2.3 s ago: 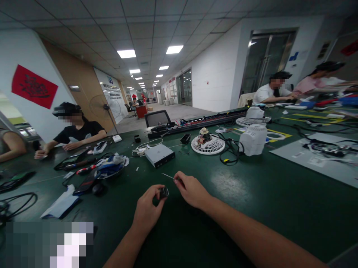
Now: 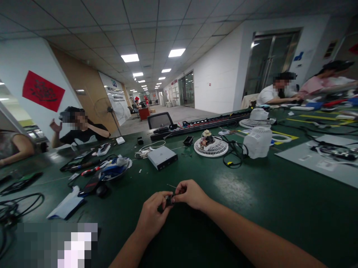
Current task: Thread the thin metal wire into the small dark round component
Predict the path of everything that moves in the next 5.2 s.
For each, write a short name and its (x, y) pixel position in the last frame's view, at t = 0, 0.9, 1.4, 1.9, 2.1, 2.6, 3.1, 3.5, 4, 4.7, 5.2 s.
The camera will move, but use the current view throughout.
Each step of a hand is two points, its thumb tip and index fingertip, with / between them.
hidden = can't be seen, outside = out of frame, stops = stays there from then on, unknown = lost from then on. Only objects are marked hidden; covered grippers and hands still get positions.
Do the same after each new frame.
small dark cylindrical component: (166, 203) (163, 197) (164, 197) (164, 198) (163, 199) (161, 196) (166, 197) (166, 199) (166, 199) (159, 194) (164, 199)
thin metal pin tool with dark handle: (175, 188) (177, 189) (177, 190) (178, 191) (180, 182) (174, 191) (171, 184) (172, 187) (171, 188) (178, 185) (176, 192)
small round metal-rimmed cap: (171, 199) (168, 194) (168, 196) (173, 203) (173, 203) (171, 199) (170, 194) (170, 197) (170, 198) (163, 192) (169, 197)
left hand: (169, 205)/(164, 211) (164, 201)/(160, 203) (164, 201)/(161, 204) (164, 201)/(162, 203) (164, 201)/(162, 202) (161, 200)/(159, 201) (169, 202)/(162, 206) (170, 204)/(164, 210) (169, 203)/(166, 210) (161, 197)/(157, 201) (165, 201)/(161, 204)
right hand: (172, 202)/(175, 196) (181, 189)/(178, 191) (182, 190)/(178, 192) (183, 190)/(181, 192) (180, 189)/(183, 188) (174, 196)/(174, 195) (173, 192)/(170, 191) (173, 195)/(175, 195) (172, 199)/(173, 198) (183, 185)/(180, 186) (181, 191)/(178, 192)

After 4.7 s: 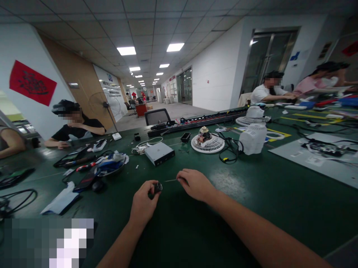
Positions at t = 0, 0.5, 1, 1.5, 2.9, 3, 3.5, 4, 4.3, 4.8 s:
small dark cylindrical component: (156, 189) (161, 193) (162, 193) (162, 193) (163, 196) (164, 196) (157, 190) stops
thin metal pin tool with dark handle: (175, 180) (172, 187) (175, 189) (175, 188) (169, 182) (169, 183) (174, 181) (174, 187) (175, 185) (178, 187)
small round metal-rimmed cap: (160, 187) (166, 191) (166, 192) (171, 193) (168, 192) (169, 193) (162, 187) (164, 190) (166, 190) (167, 190)
left hand: (157, 192)/(153, 196) (161, 195)/(157, 199) (161, 197)/(158, 199) (161, 197)/(159, 200) (166, 198)/(159, 203) (166, 198)/(159, 204) (158, 192)/(154, 196) stops
right hand: (179, 180)/(177, 181) (177, 185)/(174, 187) (179, 189)/(177, 190) (179, 186)/(179, 189) (169, 193)/(170, 191) (168, 195)/(171, 192) (179, 182)/(177, 182) (179, 186)/(176, 186) (179, 184)/(177, 185) (177, 194)/(181, 193)

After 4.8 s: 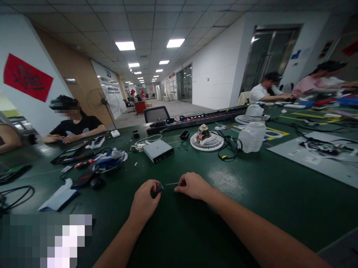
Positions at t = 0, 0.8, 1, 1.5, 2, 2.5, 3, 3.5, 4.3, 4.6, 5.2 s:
thin metal pin tool with dark handle: (176, 184) (169, 182) (169, 179) (171, 177) (172, 180) (173, 181) (173, 182) (171, 179) (168, 180) (168, 179) (170, 174)
left hand: (158, 192)/(155, 194) (164, 194)/(158, 198) (165, 195)/(157, 201) (165, 195)/(157, 203) (158, 191)/(153, 195) (160, 193)/(155, 197) (160, 194)/(157, 197) (155, 191)/(153, 194) (163, 194)/(157, 197) (164, 194)/(156, 200) (164, 194)/(155, 204)
right hand: (176, 191)/(180, 190) (169, 186)/(166, 185) (168, 187)/(169, 185) (167, 192)/(171, 185) (177, 180)/(173, 180) (177, 181)/(173, 182) (177, 183)/(174, 184) (170, 188)/(173, 183) (168, 185)/(168, 183) (167, 186)/(167, 184) (167, 188)/(171, 184)

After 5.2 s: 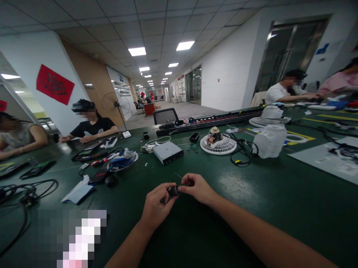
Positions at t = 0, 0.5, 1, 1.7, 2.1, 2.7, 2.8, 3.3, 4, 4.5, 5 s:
thin metal pin tool with dark handle: (180, 176) (183, 179) (186, 181) (184, 185) (183, 186) (183, 188) (184, 187) (184, 188) (179, 184) stops
right hand: (177, 190)/(181, 187) (182, 193)/(183, 192) (185, 183)/(189, 179) (187, 185)/(187, 187) (186, 186)/(187, 187) (185, 187)/(185, 190) (186, 187)/(186, 190) (186, 188)/(187, 191) (180, 191)/(182, 190) (179, 187)/(178, 186) (177, 188)/(178, 188)

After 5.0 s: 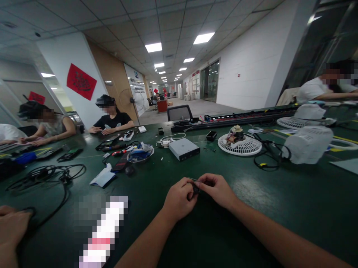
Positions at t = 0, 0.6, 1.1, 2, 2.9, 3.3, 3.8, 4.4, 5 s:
small dark cylindrical component: (195, 190) (192, 189) (195, 192) (185, 183) (188, 187) (185, 186) (186, 187) (192, 190) (192, 188)
thin metal pin tool with dark handle: (196, 181) (196, 180) (199, 181) (199, 181) (200, 181) (201, 174) (200, 178) (196, 178) (197, 183)
small round metal-rimmed cap: hidden (195, 188) (198, 192) (188, 181) (192, 186) (199, 187) stops
left hand: (194, 196)/(191, 200) (194, 195)/(190, 201) (195, 197)/(191, 204) (185, 186)/(182, 192) (186, 190)/(185, 194) (184, 190)/(185, 190) (186, 191)/(185, 191) (191, 195)/(191, 196) (193, 194)/(191, 198)
right hand: (196, 184)/(196, 184) (196, 190)/(197, 187) (198, 192)/(201, 188) (206, 182)/(199, 180) (205, 182)/(200, 182) (202, 182)/(202, 180) (202, 182)/(202, 183) (199, 184)/(195, 183) (197, 189)/(196, 187)

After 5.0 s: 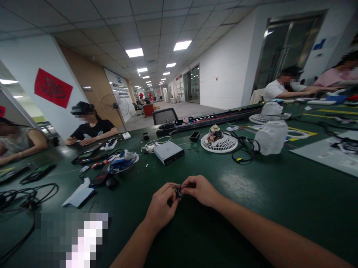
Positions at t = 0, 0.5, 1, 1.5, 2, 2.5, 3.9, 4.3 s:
thin metal pin tool with dark handle: (181, 186) (182, 188) (183, 175) (183, 185) stops
left hand: (177, 198)/(175, 203) (177, 198)/(174, 206) (173, 192)/(171, 201) (171, 194)/(169, 201) (172, 194)/(170, 202) stops
right hand: (182, 192)/(181, 191) (180, 190)/(183, 192) (186, 179)/(183, 180) (186, 186)/(182, 185) (186, 186)/(182, 185) stops

